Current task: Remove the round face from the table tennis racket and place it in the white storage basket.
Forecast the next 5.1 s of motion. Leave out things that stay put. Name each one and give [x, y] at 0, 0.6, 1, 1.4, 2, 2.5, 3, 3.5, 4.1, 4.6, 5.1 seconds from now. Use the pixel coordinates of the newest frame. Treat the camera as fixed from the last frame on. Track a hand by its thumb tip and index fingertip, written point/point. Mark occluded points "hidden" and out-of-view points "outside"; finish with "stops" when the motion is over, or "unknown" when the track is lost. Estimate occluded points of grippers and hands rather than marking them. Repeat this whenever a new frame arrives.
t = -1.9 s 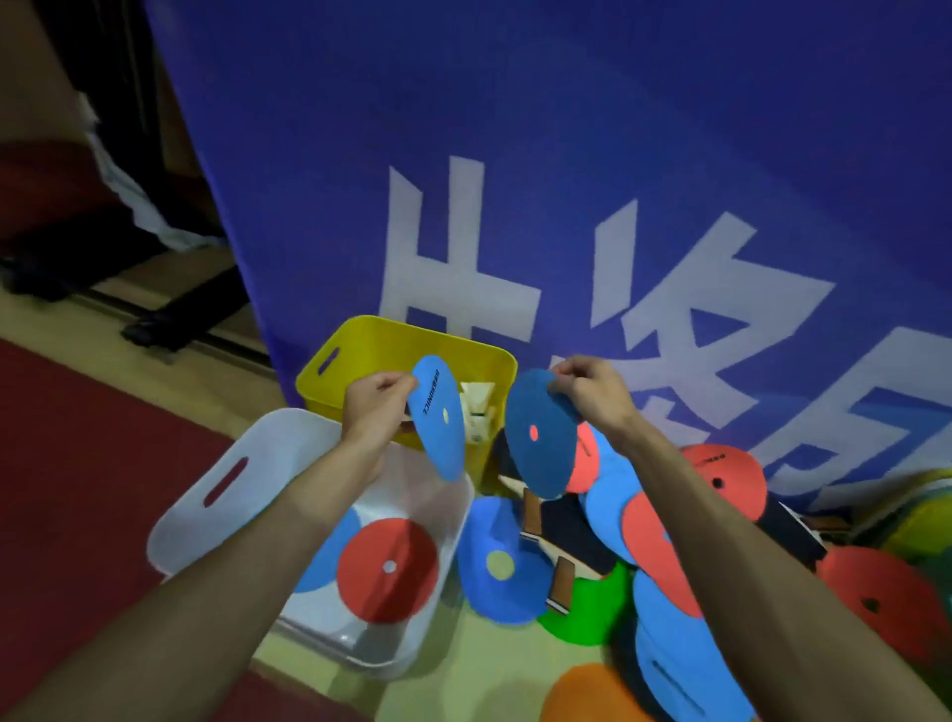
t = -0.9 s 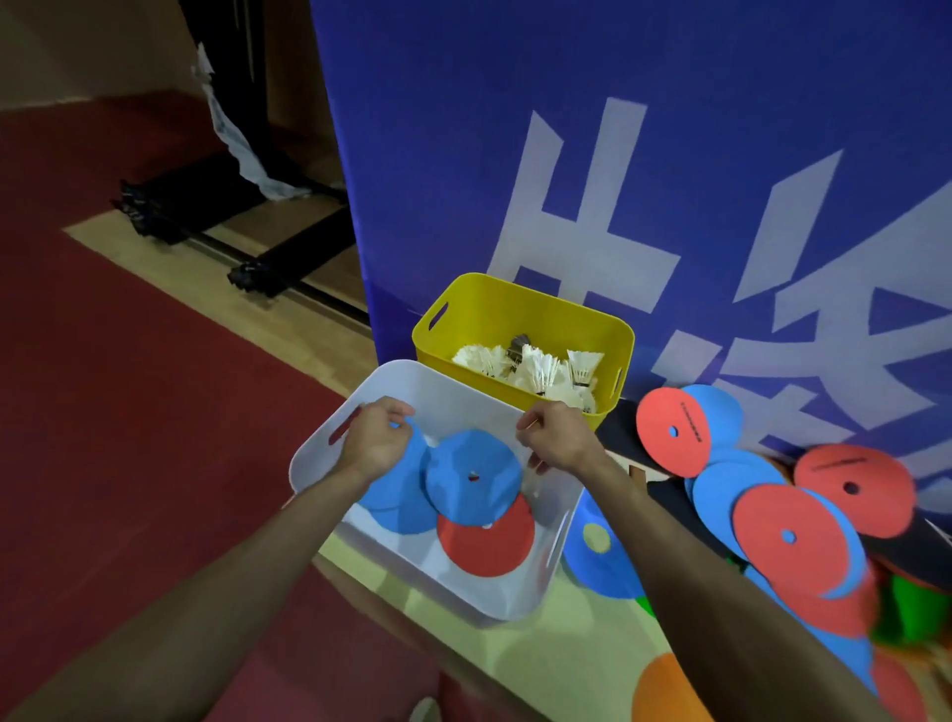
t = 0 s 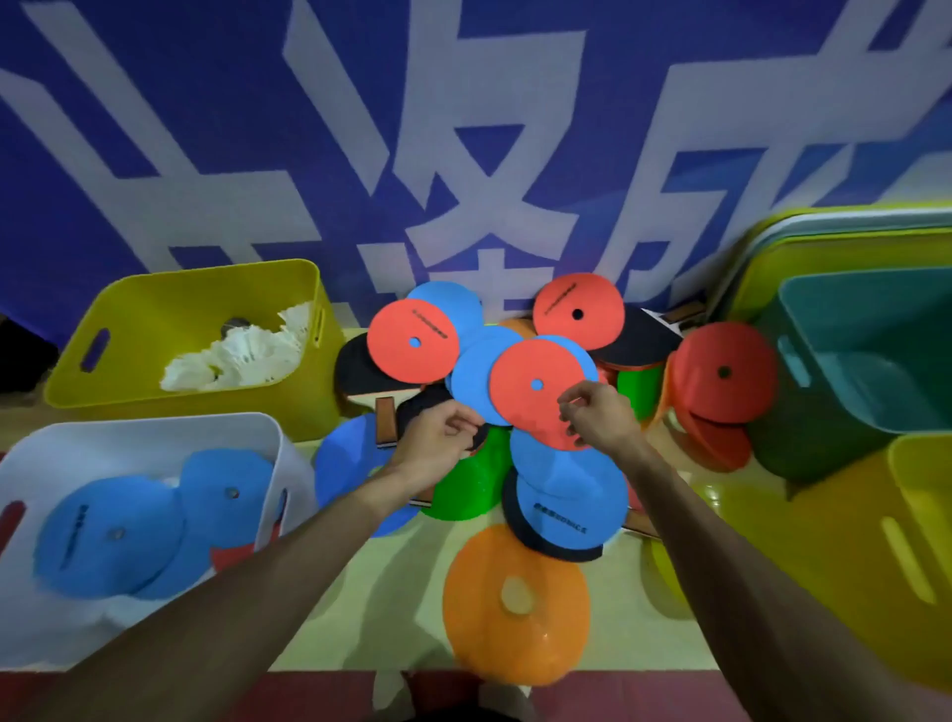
red round disc: [537, 386] [537, 386] [538, 384] [553, 387] [557, 386] [499, 376] [439, 368] [279, 335] [121, 524] [117, 561] [117, 561]
blue round disc: [577, 354] [577, 354] [577, 354] [577, 354] [577, 354] [553, 380] [527, 367] [425, 321] [240, 465] [251, 548] [251, 548]
left hand: [464, 434]/[482, 428] [532, 429]/[522, 418] [531, 402]/[521, 399] [531, 398]/[522, 398] [532, 402]/[529, 398] [472, 374]/[478, 367] [420, 353]/[415, 347] [202, 303]/[204, 306] [19, 502]/[14, 518] [74, 511]/[93, 487] [266, 409]/[289, 391]
right hand: [569, 408]/[559, 408] [599, 440]/[594, 432] [587, 434]/[588, 421] [585, 427]/[585, 412] [589, 434]/[590, 421] [579, 408]/[584, 405] [541, 380]/[546, 382] [457, 275]/[443, 280] [171, 414]/[172, 425] [232, 449]/[215, 453] [375, 403]/[358, 401]

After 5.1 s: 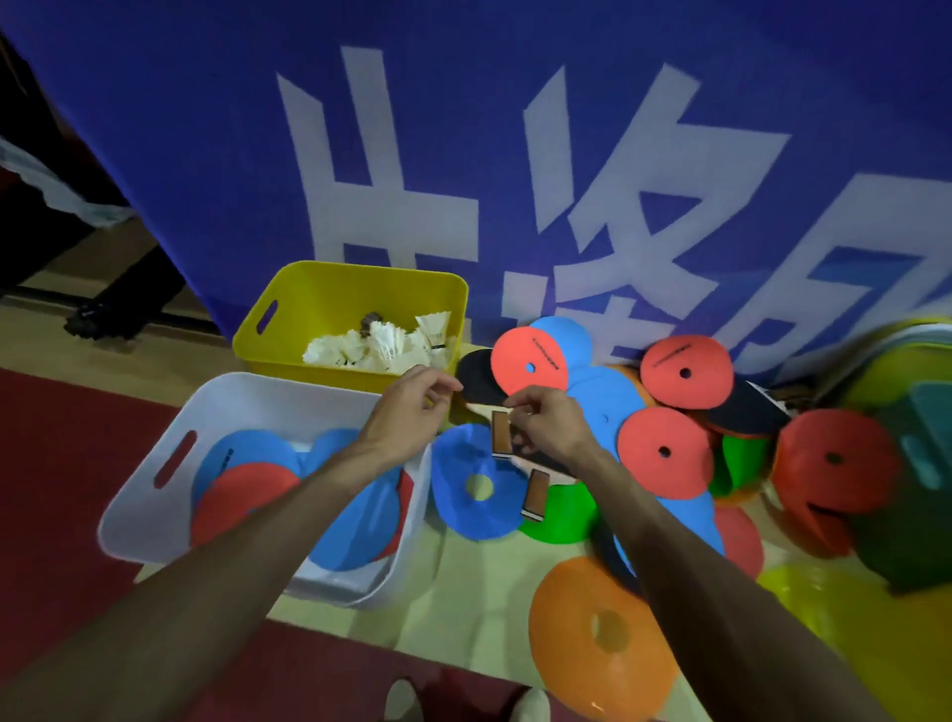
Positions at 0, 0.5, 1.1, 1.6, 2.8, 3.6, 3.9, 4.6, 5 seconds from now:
red round disc: [530, 365] [530, 365] [531, 368] [545, 378] [539, 370] [289, 425] [289, 481] [266, 497] [266, 497]
red round disc: [665, 451] [665, 451] [665, 451] [668, 445] [657, 404] [371, 388] [334, 444] [373, 473] [373, 473]
left hand: [438, 398]/[458, 387] [532, 430]/[541, 426] [521, 388]/[497, 373] [547, 389]/[539, 379] [519, 346]/[514, 346] [219, 403]/[229, 407] [229, 462]/[228, 466] [262, 433]/[284, 411] [420, 381]/[438, 373]
right hand: [521, 414]/[506, 409] [646, 464]/[633, 456] [642, 459]/[632, 451] [628, 457]/[641, 439] [690, 390]/[684, 374] [409, 348]/[389, 334] [355, 392]/[336, 390] [376, 425]/[359, 429] [489, 387]/[473, 383]

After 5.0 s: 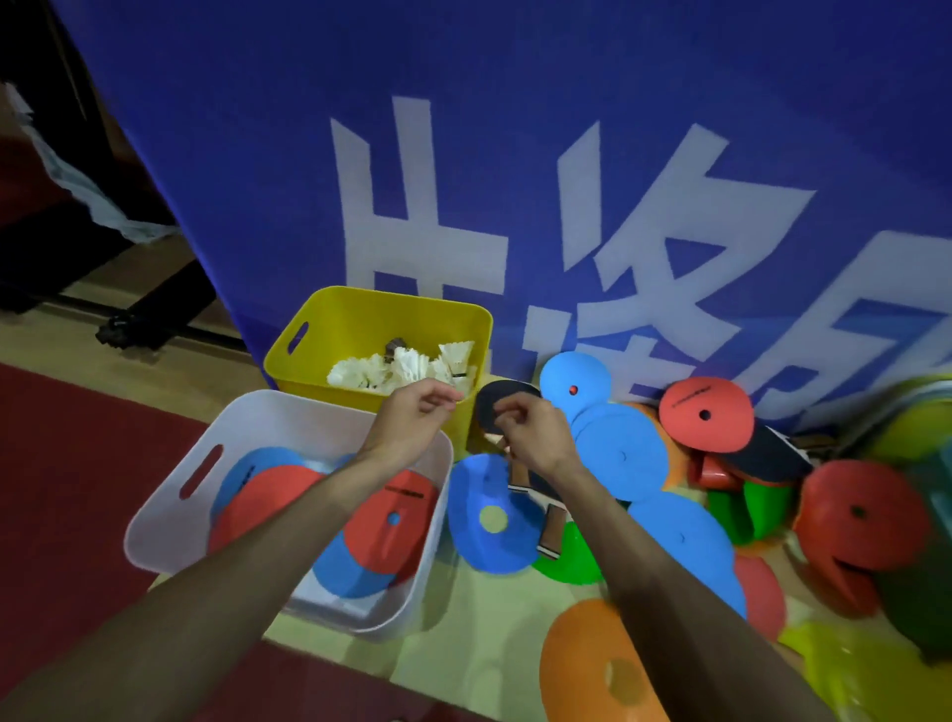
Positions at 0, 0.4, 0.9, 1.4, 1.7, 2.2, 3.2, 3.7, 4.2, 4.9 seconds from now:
blue round disc: hidden [580, 427] [580, 427] [583, 426] [582, 431] [597, 445] [562, 418] [383, 391] [321, 488] [274, 514]
blue round disc: [622, 453] [622, 453] [622, 453] [622, 453] [631, 452] [677, 468] [638, 402] [466, 355] [363, 440] [361, 529]
left hand: [446, 410]/[464, 402] [578, 444]/[594, 437] [624, 475]/[602, 472] [617, 473]/[601, 470] [611, 470]/[603, 469] [602, 442]/[600, 437] [574, 382]/[570, 387] [347, 373]/[350, 365] [267, 485]/[269, 466] [248, 462]/[263, 441]
right hand: [512, 419]/[496, 414] [658, 472]/[643, 460] [716, 519]/[700, 508] [655, 481]/[661, 474] [667, 464]/[667, 463] [724, 482]/[721, 478] [687, 388]/[678, 385] [524, 329]/[514, 323] [382, 395]/[373, 395] [366, 461]/[348, 465]

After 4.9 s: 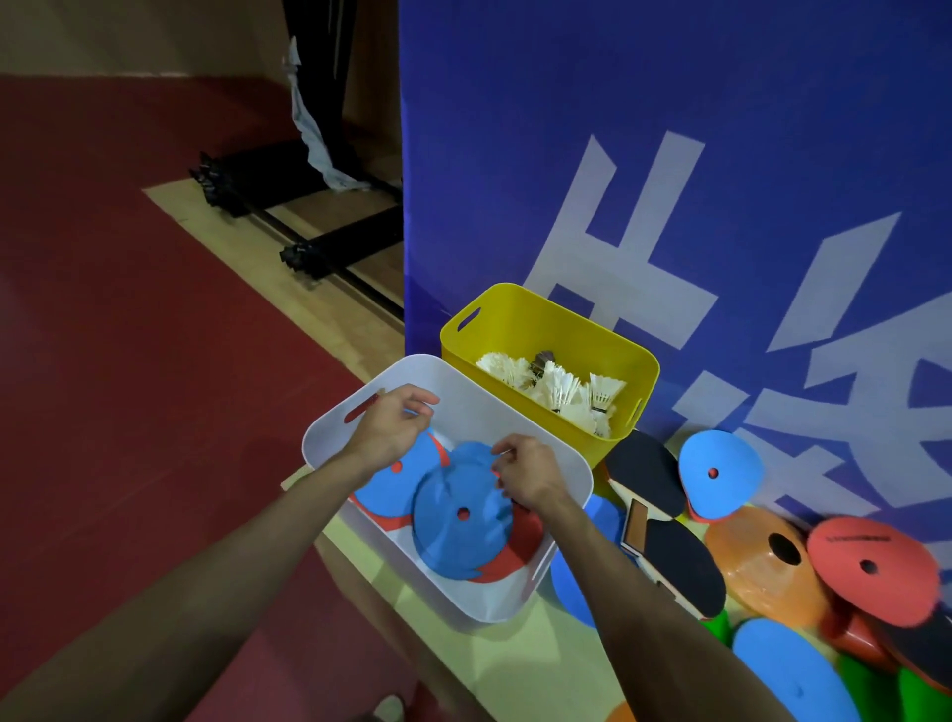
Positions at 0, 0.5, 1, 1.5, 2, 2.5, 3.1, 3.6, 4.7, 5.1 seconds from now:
blue round disc: [791, 673] [791, 673] [791, 673] [765, 673] [857, 664] [922, 671] [921, 605] [776, 434] [482, 462] [491, 503]
blue round disc with black lettering: outside outside outside outside outside outside [774, 670] [647, 463] [421, 462] [415, 455]
left hand: [419, 418]/[440, 405] [574, 438]/[595, 435] [747, 565]/[769, 570] [776, 663]/[788, 669] [750, 689]/[753, 683] [808, 711]/[816, 685] [819, 648]/[817, 626] [683, 418]/[681, 408] [404, 434]/[412, 427] [442, 400]/[456, 395]
right hand: [506, 459]/[488, 455] [656, 468]/[635, 453] [847, 638]/[822, 619] [793, 683]/[819, 647] [933, 687]/[930, 662] outside outside [866, 448]/[855, 440] [502, 435]/[502, 425] [520, 459]/[511, 446]

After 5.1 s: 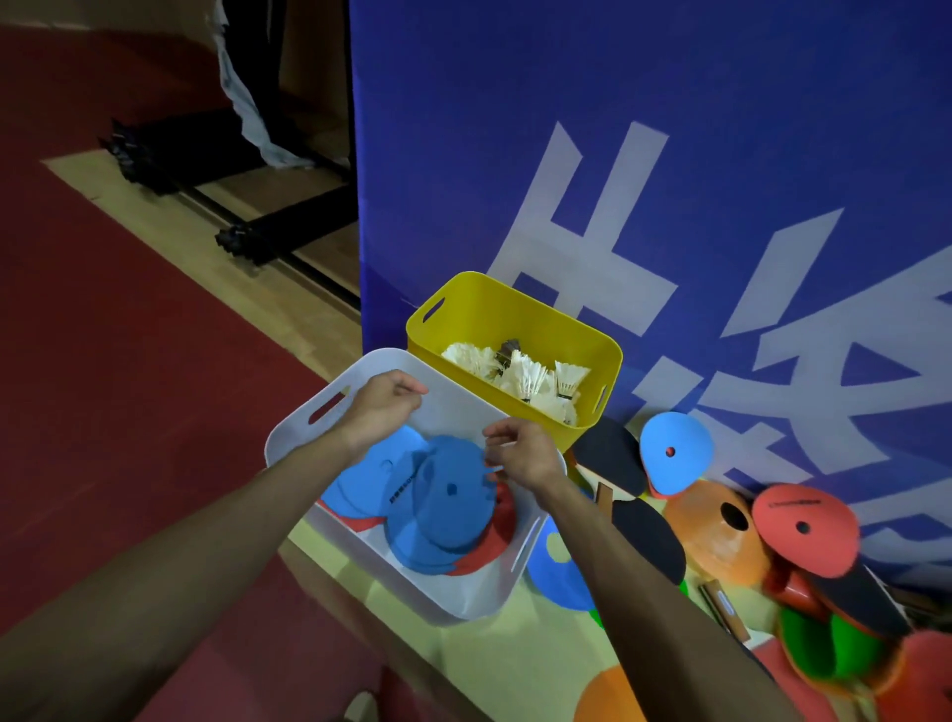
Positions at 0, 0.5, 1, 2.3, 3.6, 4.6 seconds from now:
blue disc stacked on a red disc: [675, 453] [675, 453] [675, 453] [668, 469] [419, 468] [443, 458]
left hand: [414, 397]/[428, 392] [610, 419]/[621, 417] [672, 476]/[682, 479] [674, 449]/[673, 438] [393, 428]/[394, 405] [728, 515]/[757, 519]
right hand: [495, 452]/[485, 440] [654, 460]/[648, 451] [749, 536]/[742, 528] [737, 532]/[730, 519] [493, 441]/[484, 440] [802, 580]/[791, 560]

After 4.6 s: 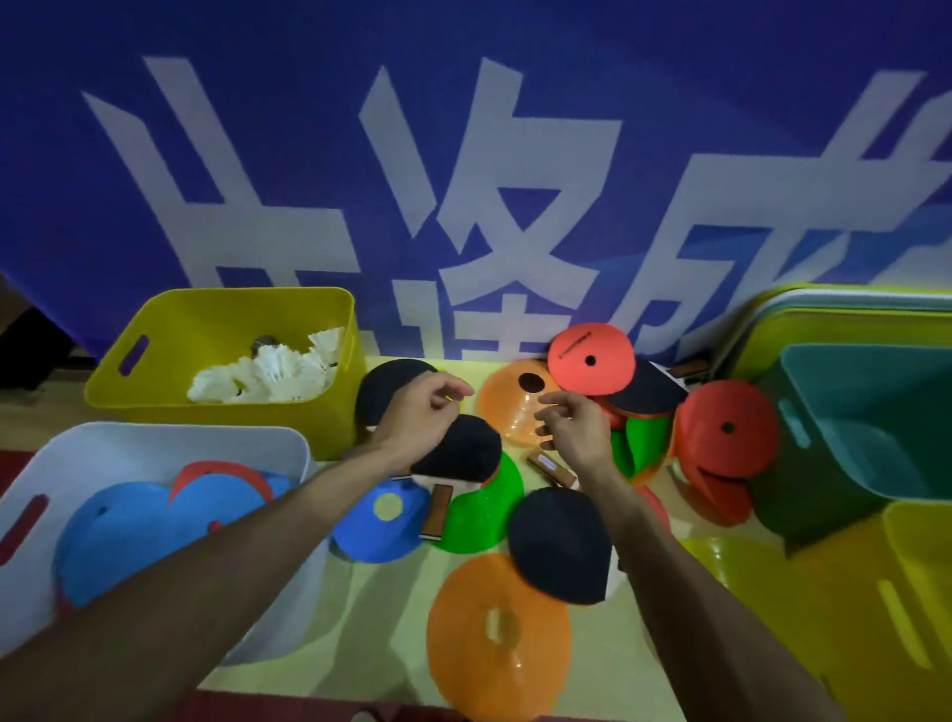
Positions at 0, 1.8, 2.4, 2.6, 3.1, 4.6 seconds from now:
red round disc with black lettering: [591, 359] [608, 365] [605, 391] [600, 389] [555, 361] [89, 591]
red round disc: [727, 427] [732, 425] [722, 432] [725, 436] [661, 370] [218, 508]
left hand: [455, 403]/[474, 393] [601, 374]/[598, 371] [581, 376]/[580, 366] [578, 374]/[575, 363] [527, 348]/[525, 336] [45, 522]/[84, 490]
right hand: [550, 419]/[537, 406] [730, 448]/[734, 438] [721, 454]/[724, 459] [728, 453]/[732, 455] [688, 380]/[675, 379] [192, 459]/[195, 456]

